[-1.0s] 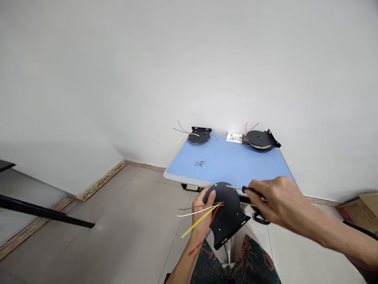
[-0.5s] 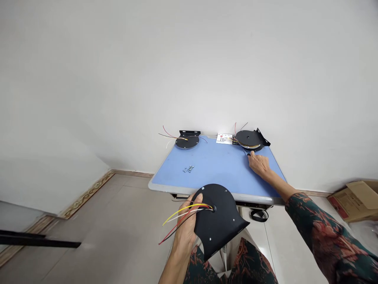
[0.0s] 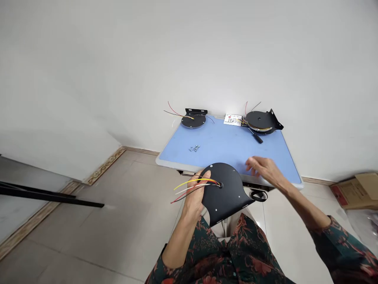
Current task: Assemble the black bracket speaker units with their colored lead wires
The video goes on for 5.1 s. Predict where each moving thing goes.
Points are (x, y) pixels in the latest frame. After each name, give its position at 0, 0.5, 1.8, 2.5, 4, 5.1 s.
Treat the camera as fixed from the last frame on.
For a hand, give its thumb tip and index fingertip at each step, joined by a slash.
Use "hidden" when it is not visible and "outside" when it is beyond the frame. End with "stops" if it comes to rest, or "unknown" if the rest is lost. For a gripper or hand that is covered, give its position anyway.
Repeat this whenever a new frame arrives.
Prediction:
black bracket speaker unit with colored wires: (224, 192) (228, 188) (228, 181) (233, 181) (237, 184) (236, 188)
left hand: (214, 171)/(212, 168) (214, 170)/(210, 167) (210, 183)/(214, 184) (226, 187)/(224, 180) (225, 185)/(227, 176) (226, 191)/(228, 182)
right hand: (248, 157)/(246, 167) (238, 184)/(239, 187) (241, 186)/(237, 180) (248, 191)/(240, 180) (249, 190)/(241, 181) (248, 195)/(240, 185)

